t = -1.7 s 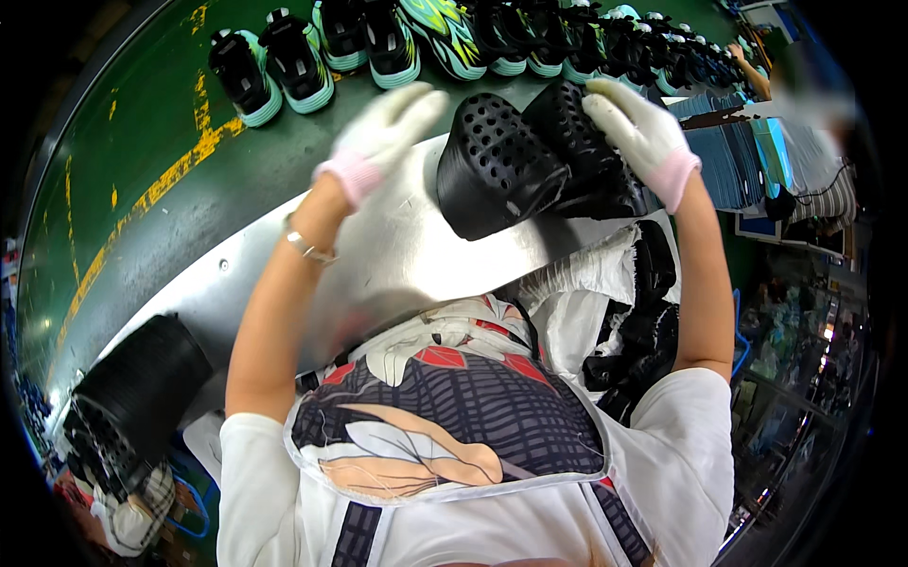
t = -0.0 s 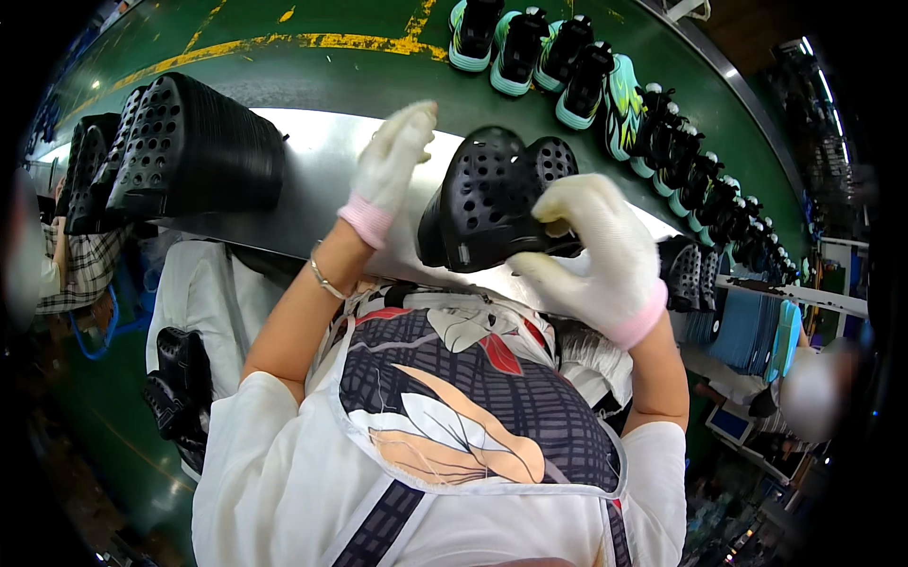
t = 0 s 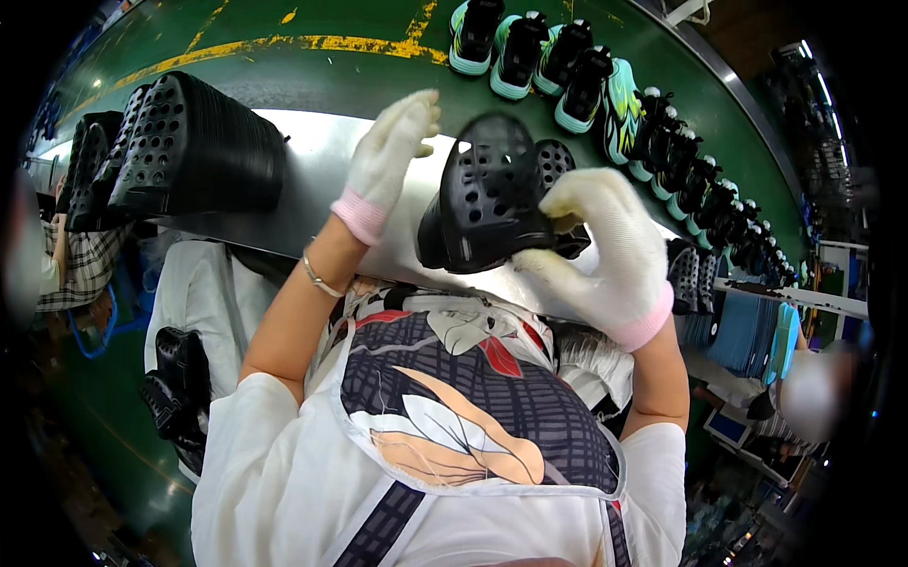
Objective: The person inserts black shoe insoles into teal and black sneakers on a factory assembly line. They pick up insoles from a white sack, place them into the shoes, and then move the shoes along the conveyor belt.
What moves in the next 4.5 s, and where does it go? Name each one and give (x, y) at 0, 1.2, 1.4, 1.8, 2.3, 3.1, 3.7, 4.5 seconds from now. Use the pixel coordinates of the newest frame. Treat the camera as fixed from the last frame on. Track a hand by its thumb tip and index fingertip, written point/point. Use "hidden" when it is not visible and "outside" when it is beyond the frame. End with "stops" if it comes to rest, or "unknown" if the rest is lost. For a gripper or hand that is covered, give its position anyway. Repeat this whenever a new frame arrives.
black perforated shoe insert: (492, 189) (494, 51) (485, 51) (472, 55) hidden hidden hidden hidden
black perforated shoe insert: (555, 162) (555, 162) (555, 162) (555, 162) (555, 162) (555, 162) (592, 210) (596, 131)
teal and black sneaker: (475, 34) (456, 42) (456, 43) (453, 47) (447, 46) (445, 39) (441, 53) (398, 42)
left hand: (412, 101)/(431, 97) (487, 93)/(488, 86) (492, 94)/(491, 85) (481, 103)/(477, 101) (472, 101)/(473, 100) (478, 95)/(472, 90) (446, 74)/(446, 46) (571, 105)/(578, 116)
right hand: (527, 257)/(553, 210) (513, 45)/(538, 52) (497, 44)/(520, 52) (471, 60)/(494, 61) (487, 55)/(482, 51) (470, 47)/(468, 41) (602, 281)/(616, 244) (620, 208)/(641, 152)

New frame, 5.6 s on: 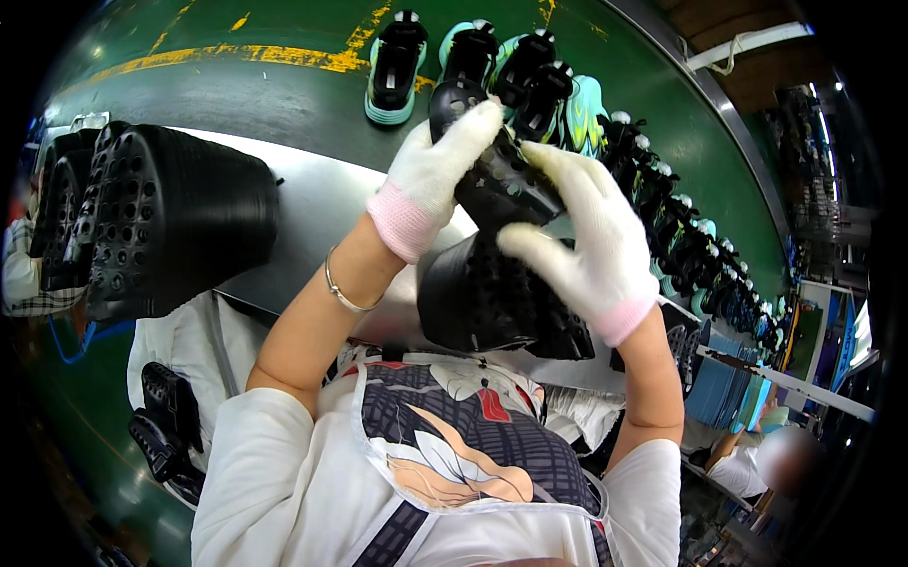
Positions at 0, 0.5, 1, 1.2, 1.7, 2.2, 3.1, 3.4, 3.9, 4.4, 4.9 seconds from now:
black perforated shoe insert: (490, 159) (474, 118) (493, 82) (474, 89) hidden hidden hidden hidden hidden hidden hidden
black perforated shoe insert: (499, 295) (499, 295) (499, 295) (499, 295) (499, 295) (499, 295) (499, 295) (499, 295) (503, 298) (477, 211) (467, 151)
teal and black sneaker: (468, 57) (468, 57) (453, 68) (450, 68) (437, 68) (429, 45) (381, 73) stops
teal and black sneaker: (521, 68) (521, 68) (521, 68) (521, 68) (521, 68) (521, 68) (459, 68) (464, 95) (452, 93) stops
teal and black sneaker: (546, 102) (546, 102) (546, 102) (546, 102) (546, 102) (546, 102) (539, 111) (484, 135) stops
teal and black sneaker: (586, 116) (586, 116) (586, 116) (586, 116) (586, 116) (586, 116) (546, 109) (565, 137) (526, 97) stops
teal and black sneaker: (645, 206) (645, 206) (645, 206) (645, 206) (645, 206) (645, 206) (602, 133) (612, 136) (554, 122) stops
left hand: (485, 106)/(508, 109) (460, 76)/(467, 79) (485, 123)/(479, 119) (477, 123)/(469, 116) (461, 129)/(447, 123) (475, 121)/(479, 79) (473, 143)/(465, 120) (492, 165)/(505, 146) (463, 166)/(471, 140) (458, 120)/(516, 144) (432, 100)/(448, 119)
right hand: (506, 238)/(533, 151) (483, 144)/(513, 150) (504, 78)/(528, 94) (461, 82)/(485, 85) (455, 93)/(452, 75) (593, 167)/(593, 159) (532, 152)/(548, 136) (566, 163)/(575, 147) (528, 350)/(545, 321) (516, 270)/(541, 222) (475, 167)/(510, 165)

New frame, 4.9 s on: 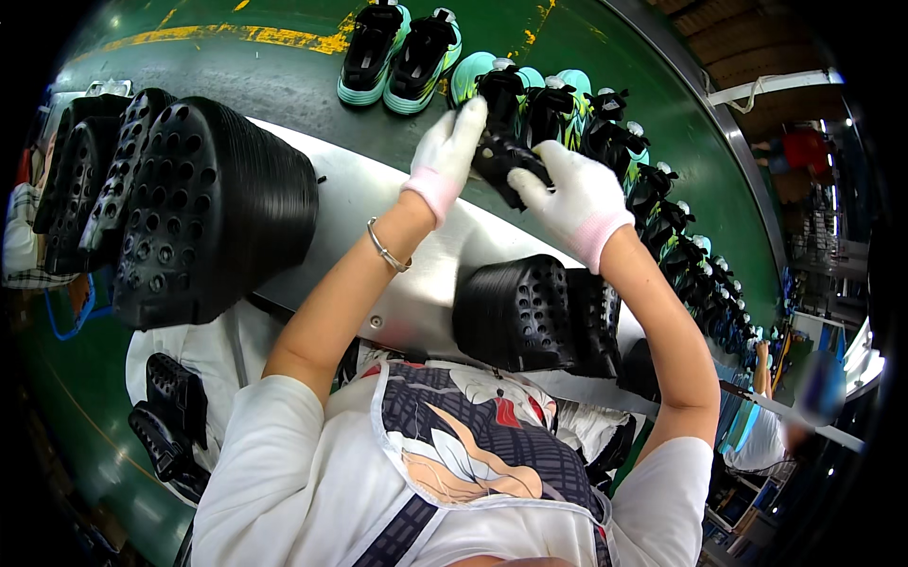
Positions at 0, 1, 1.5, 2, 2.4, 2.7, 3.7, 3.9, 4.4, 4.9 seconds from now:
black perforated shoe insert: (599, 320) (599, 320) (599, 320) (599, 320) (599, 320) (610, 300) (502, 130) (522, 129) (497, 91) hidden
teal and black sneaker: (487, 88) (471, 97) (461, 95) (451, 91) (439, 76) (427, 76) stops
teal and black sneaker: (548, 111) (548, 111) (548, 111) (548, 111) (548, 111) (548, 111) (548, 111) (485, 75) (482, 80) (476, 80)
left hand: (476, 104)/(484, 124) (496, 163)/(482, 161) (482, 164)/(466, 163) (467, 147)/(454, 134) (446, 106)/(446, 78) (510, 153)/(505, 125) (500, 108)/(512, 119) (503, 159)/(490, 122) (496, 142)/(484, 137) (485, 140)/(473, 139)
right hand: (514, 176)/(545, 178) (495, 126)/(507, 123) (475, 115)/(489, 89) (476, 98)/(484, 94) (635, 336)/(642, 318) (601, 344)/(620, 318) (523, 169)/(551, 171) (536, 148)/(553, 152) (498, 94)/(517, 104) (481, 96)/(487, 97)

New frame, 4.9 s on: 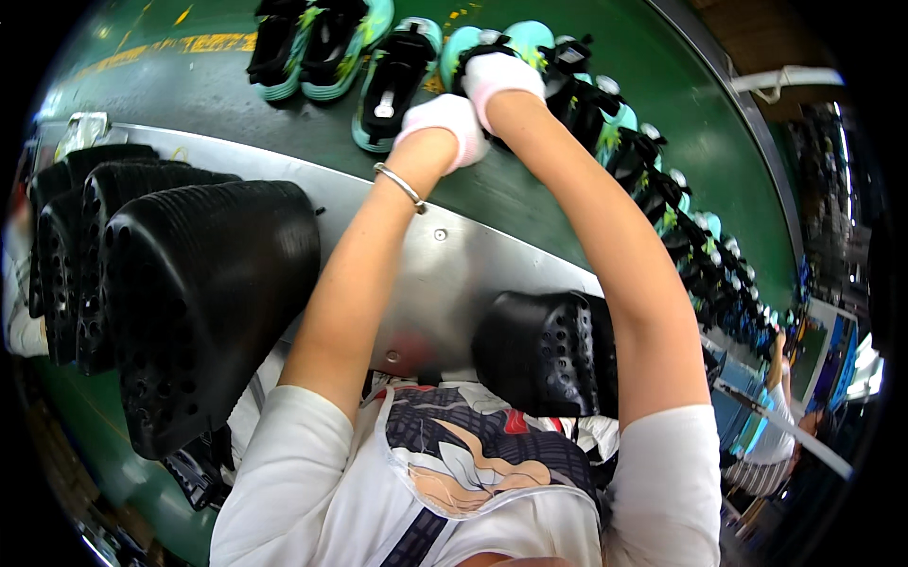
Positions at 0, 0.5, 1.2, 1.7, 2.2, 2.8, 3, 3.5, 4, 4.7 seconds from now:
black perforated shoe insert: (567, 354) (567, 354) (567, 354) (572, 356) (581, 374) (515, 238) (512, 175) (524, 90) hidden hidden
teal and black sneaker: (465, 68) (462, 75) (415, 71) stops
teal and black sneaker: (546, 54) (546, 54) (526, 88) (529, 149) (529, 149) (529, 149) (529, 149) (486, 63) (473, 65) (463, 58)
teal and black sneaker: (586, 119) (586, 119) (574, 130) (564, 150) stops
left hand: (480, 138)/(467, 136) (480, 139)/(456, 128) (522, 135)/(522, 126) (523, 160)/(522, 126) (505, 204)/(495, 171) (500, 146)/(526, 167) (490, 97)/(511, 106) (517, 132)/(506, 117) (498, 133)/(490, 124) (492, 131)/(478, 124)
right hand: (473, 86)/(479, 85) (488, 101)/(487, 94) (569, 166)/(577, 157) (592, 385)/(607, 359) (597, 402)/(620, 380) (529, 280)/(550, 231) (531, 212)/(561, 197) (548, 86)/(572, 88) (492, 89)/(514, 97) (494, 81)/(492, 69)

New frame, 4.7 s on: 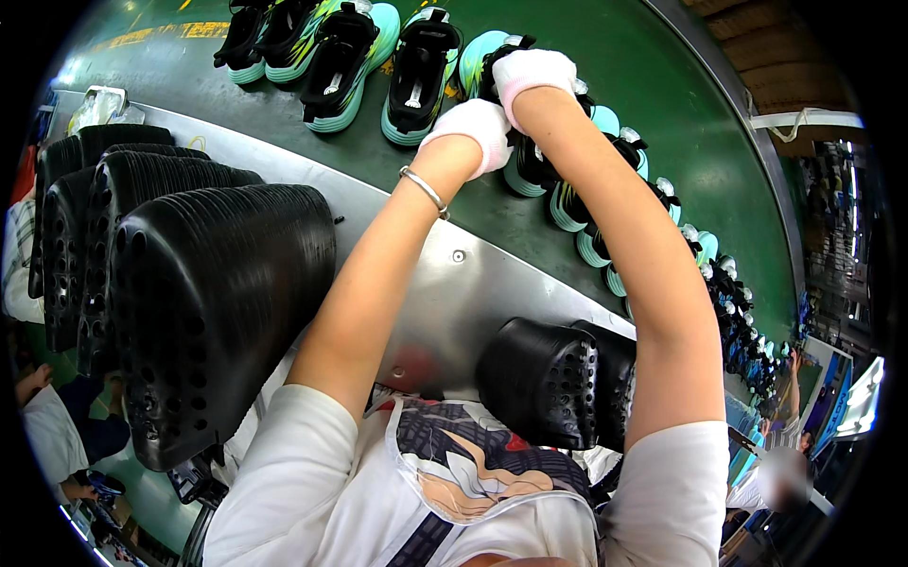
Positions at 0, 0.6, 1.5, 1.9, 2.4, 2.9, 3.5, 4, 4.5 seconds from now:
black perforated shoe insert: (619, 386) (619, 386) (619, 386) (619, 386) (614, 361) (568, 274) (521, 161) (558, 147) (593, 162)
teal and black sneaker: (487, 71) (468, 68) (507, 111) (514, 122) (424, 54) stops
teal and black sneaker: (529, 167) (529, 167) (574, 159) (496, 95) stops
left hand: (509, 146)/(496, 138) (492, 141)/(475, 133) (524, 157)/(511, 136) (521, 176)/(516, 132) (501, 202)/(493, 166) (564, 211)/(601, 222) (533, 166)/(534, 145) (505, 212)/(487, 162) (353, 388)/(331, 367)
right hand: (516, 96)/(515, 84) (496, 83)/(504, 67) (562, 198)/(570, 177) (636, 350)/(637, 336) (612, 402)/(632, 385) (588, 334)/(616, 289) (560, 201)/(577, 176) (583, 176)/(594, 170) (607, 194)/(615, 191)

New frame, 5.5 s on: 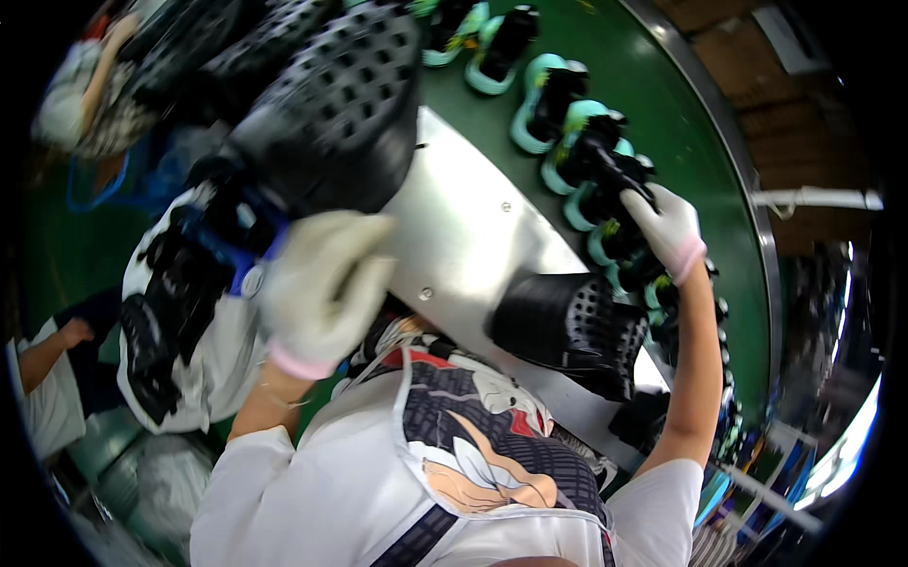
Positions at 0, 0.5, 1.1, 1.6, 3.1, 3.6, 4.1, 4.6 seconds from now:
black perforated shoe insert: (620, 173) (590, 116) hidden hidden hidden hidden hidden hidden
teal and black sneaker: (548, 102) (567, 98) (547, 92) (558, 84) (536, 77) stops
blue and black sneaker: (244, 227) (244, 227) (244, 227) (244, 227) (244, 227) (279, 247) (680, 318) (608, 149)
blue and black sneaker: (210, 252) hidden hidden hidden (217, 239) (202, 227) (226, 385) (597, 118)
left hand: (375, 255)/(380, 227) (567, 148)/(562, 139) (550, 145)/(536, 143) (566, 131)/(565, 109) (227, 256)/(216, 251) (211, 248)/(194, 237) (112, 413)/(111, 388) (573, 134)/(578, 122)
right hand: (627, 193)/(638, 206) (603, 111)/(615, 139) (559, 108)/(559, 106) (585, 150)/(595, 159) (363, 261)/(351, 235) (273, 254)/(281, 235) (752, 297)/(741, 259) (580, 169)/(585, 171)

